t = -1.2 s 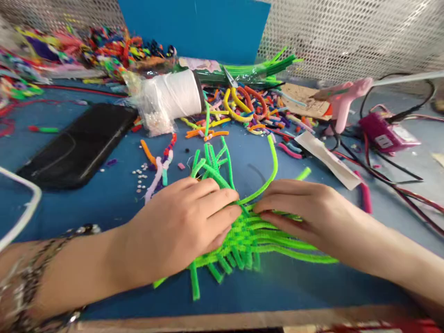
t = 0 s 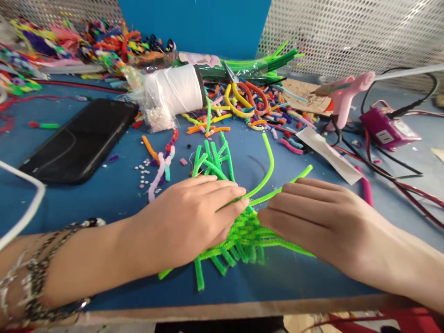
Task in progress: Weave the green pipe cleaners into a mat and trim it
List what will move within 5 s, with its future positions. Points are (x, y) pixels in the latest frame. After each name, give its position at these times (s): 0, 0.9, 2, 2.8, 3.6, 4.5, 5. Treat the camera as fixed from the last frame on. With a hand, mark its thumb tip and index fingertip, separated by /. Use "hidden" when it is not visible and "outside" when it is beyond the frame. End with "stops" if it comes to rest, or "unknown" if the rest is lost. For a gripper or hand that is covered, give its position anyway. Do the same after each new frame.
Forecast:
left hand: (229, 211)/(245, 207) (230, 213)/(241, 209) (236, 228)/(248, 226) (240, 231)/(256, 221) (238, 221)/(250, 211) (233, 221)/(244, 217) (231, 221)/(243, 218)
right hand: (276, 221)/(275, 234) (262, 206)/(256, 209) (244, 188)/(241, 199) (307, 205)/(282, 215) (284, 218)/(273, 223) (263, 220)/(251, 221) (258, 219)/(254, 222)

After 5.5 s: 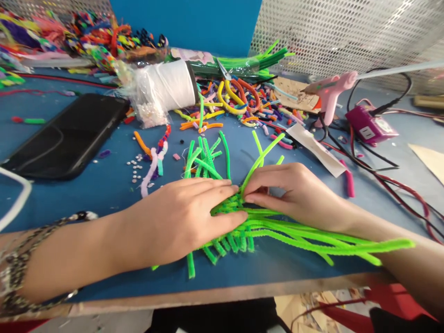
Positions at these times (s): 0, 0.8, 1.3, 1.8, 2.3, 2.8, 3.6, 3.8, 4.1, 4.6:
left hand: (225, 217)/(242, 218) (223, 211)/(242, 210) (224, 213)/(238, 210) (216, 214)/(238, 211) (221, 205)/(238, 205) (221, 210)/(245, 203) (224, 215)/(245, 206) (226, 214)/(243, 205) (223, 211)/(246, 204) (219, 214)/(240, 215)
right hand: (245, 198)/(247, 204) (258, 204)/(252, 210) (261, 219)/(251, 220) (258, 204)/(248, 207) (260, 210)/(254, 214) (267, 210)/(262, 217) (262, 246)/(255, 247) (256, 237)/(247, 236) (266, 209)/(260, 213) (269, 213)/(267, 222)

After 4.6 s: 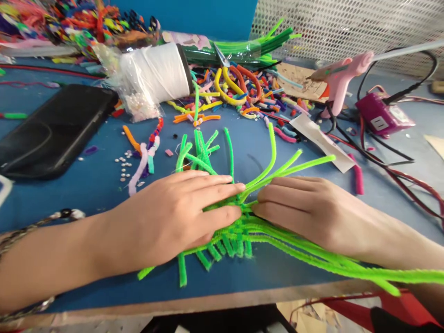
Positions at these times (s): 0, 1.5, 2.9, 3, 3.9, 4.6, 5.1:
left hand: (215, 215)/(237, 216) (221, 219)/(233, 215) (222, 227)/(236, 219) (217, 223)/(236, 219) (223, 222)/(238, 217) (222, 224)/(239, 224) (216, 213)/(227, 206)
right hand: (269, 215)/(268, 224) (264, 229)/(260, 239) (264, 230)/(255, 237) (260, 215)/(250, 205) (253, 203)/(240, 197) (249, 215)/(236, 196) (252, 214)/(238, 196)

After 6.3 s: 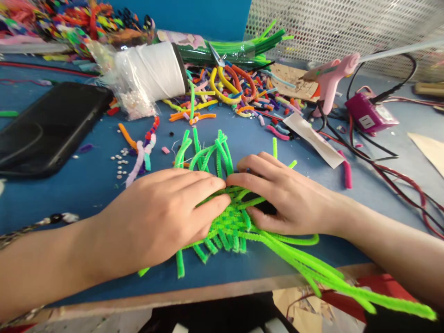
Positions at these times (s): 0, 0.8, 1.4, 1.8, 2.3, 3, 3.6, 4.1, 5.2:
woven green pipe cleaner mat: (221, 216) (221, 217) (221, 216) (221, 216) (219, 215) (219, 219) (216, 222) (215, 221) (214, 225)
left hand: (211, 208)/(227, 202) (210, 208)/(215, 207) (212, 209)/(218, 207) (213, 210)/(229, 199) (211, 218)/(234, 212) (224, 251)/(247, 236) (219, 249)/(245, 236) (219, 248)/(242, 237) (224, 259)/(247, 246)
right hand: (246, 209)/(225, 186) (247, 203)/(221, 197) (248, 205)/(223, 198) (249, 204)/(227, 193) (290, 189)/(278, 192) (271, 213)/(266, 221) (280, 239)/(270, 244) (264, 221)/(258, 226) (266, 211)/(265, 224)

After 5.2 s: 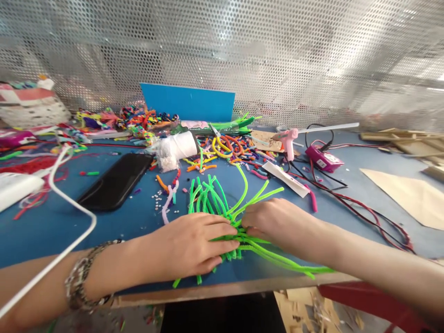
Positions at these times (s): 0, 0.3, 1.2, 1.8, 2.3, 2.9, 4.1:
left hand: (226, 255)/(240, 249) (226, 256)/(240, 248) (221, 253)/(237, 246) (221, 251)/(239, 246) (222, 254)/(240, 246) (221, 252)/(240, 243) (220, 248)/(239, 239)
right hand: (252, 226)/(254, 237) (242, 226)/(244, 229) (244, 223)/(241, 227) (247, 231)/(245, 234) (249, 224)/(249, 233) (253, 228)/(254, 234) (252, 234)/(250, 242)

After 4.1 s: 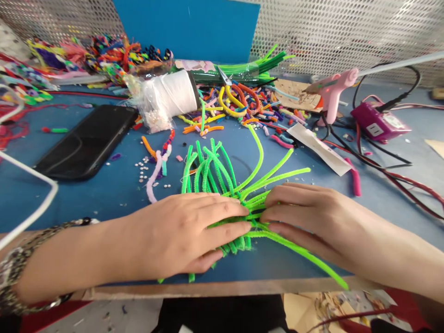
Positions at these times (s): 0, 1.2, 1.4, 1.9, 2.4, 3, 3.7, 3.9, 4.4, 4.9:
woven green pipe cleaner mat: (222, 222) (223, 221) (223, 221) (223, 222) (223, 218) (225, 216) stops

